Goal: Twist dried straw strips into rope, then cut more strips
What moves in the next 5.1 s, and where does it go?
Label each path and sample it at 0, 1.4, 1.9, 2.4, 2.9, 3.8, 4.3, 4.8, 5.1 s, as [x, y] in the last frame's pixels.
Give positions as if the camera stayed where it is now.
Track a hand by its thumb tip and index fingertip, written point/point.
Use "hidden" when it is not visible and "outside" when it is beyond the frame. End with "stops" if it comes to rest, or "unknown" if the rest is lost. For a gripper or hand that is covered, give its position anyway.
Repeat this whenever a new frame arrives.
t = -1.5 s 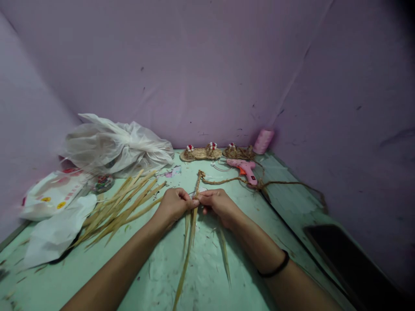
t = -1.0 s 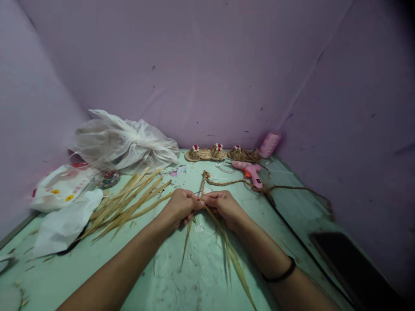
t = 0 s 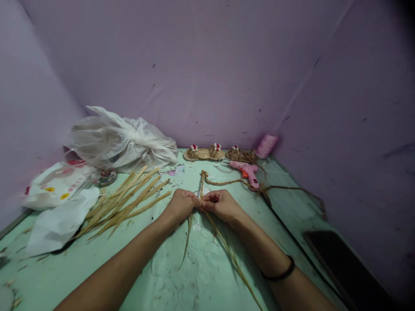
left hand: [201, 204]/[201, 208] [201, 203]/[197, 206] [200, 205]/[197, 208] [202, 205]/[197, 209] [201, 202]/[195, 205] [193, 209]/[192, 216] [196, 196]/[195, 203] [197, 209]/[197, 212] [198, 210]/[195, 213]
right hand: [200, 207]/[202, 207] [199, 204]/[199, 210] [216, 240]/[215, 246] [217, 244]/[217, 250] [214, 214]/[215, 207] [200, 205]/[200, 210] [201, 205]/[204, 209] [205, 209]/[199, 214] [206, 212]/[204, 216]

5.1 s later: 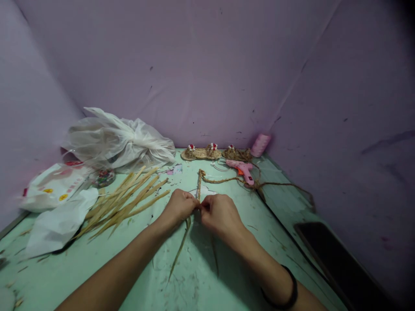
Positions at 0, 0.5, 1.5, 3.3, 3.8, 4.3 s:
single dried straw strip: [147, 205] [147, 205] [147, 205] [147, 205] [137, 216] [187, 200]
left hand: [196, 207]/[193, 209] [201, 204]/[195, 206] [205, 223]/[201, 227] [197, 215]/[199, 216] unknown
right hand: [204, 208]/[202, 212] [206, 193]/[205, 201] [201, 208]/[201, 210] [214, 187]/[217, 194] [160, 196]/[163, 197] [186, 171]/[192, 173]

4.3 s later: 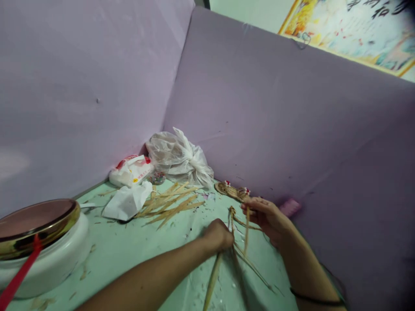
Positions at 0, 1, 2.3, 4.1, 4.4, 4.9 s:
single dried straw strip: [247, 226] [240, 247] hidden hidden hidden hidden
left hand: [232, 241]/[230, 241] [235, 235]/[230, 236] [237, 238]/[234, 240] [237, 243]/[239, 248] [232, 244]/[232, 246] [232, 243]/[230, 243]
right hand: [245, 202]/[247, 206] [238, 236]/[238, 242] [233, 236]/[237, 239] [237, 243]/[238, 245] [232, 245]/[231, 246] [241, 246]/[240, 245]

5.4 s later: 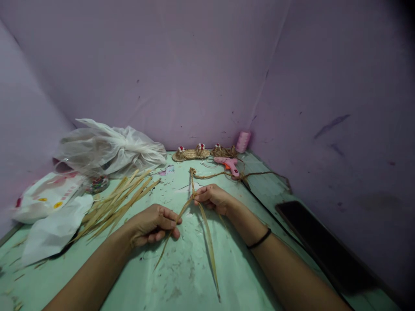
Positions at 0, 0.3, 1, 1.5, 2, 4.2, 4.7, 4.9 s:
left hand: [177, 226]/[180, 223] [174, 234]/[170, 240] [174, 230]/[163, 250] [197, 198]/[197, 205] [191, 207]/[191, 210] unknown
right hand: [197, 200]/[194, 198] [197, 201]/[194, 198] [196, 201]/[193, 199] [196, 202]/[194, 203] [199, 206]/[196, 206] [197, 208]/[195, 207] [198, 208]/[198, 208] [199, 210]/[198, 210]

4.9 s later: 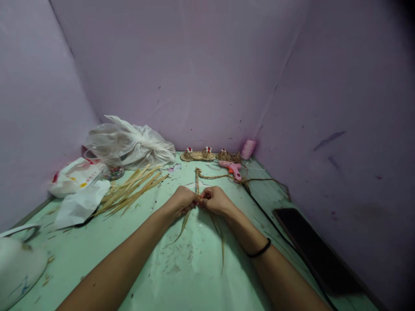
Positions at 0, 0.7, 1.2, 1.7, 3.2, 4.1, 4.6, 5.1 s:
braided straw rope with loose ends: [197, 198] [194, 198] [193, 199] [194, 191] [194, 200] [193, 200] [193, 202] [193, 188]

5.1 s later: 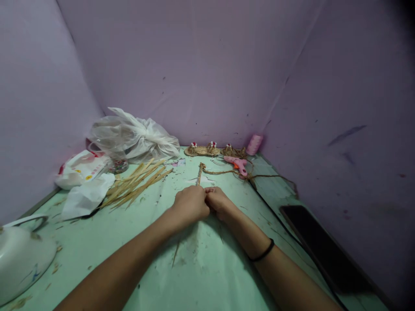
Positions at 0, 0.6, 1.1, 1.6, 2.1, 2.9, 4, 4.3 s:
braided straw rope with loose ends: [198, 182] [198, 195] [200, 197] [200, 191] [200, 195] [199, 185] [202, 192] [201, 198]
left hand: [205, 209]/[207, 210] [199, 201]/[199, 202] stops
right hand: [203, 201]/[200, 199] [198, 198]/[200, 200] [207, 203]/[206, 202] [201, 208]/[200, 209] [200, 201]/[200, 203] [203, 202]/[203, 201] [204, 207]/[203, 209] [208, 194]/[207, 198]

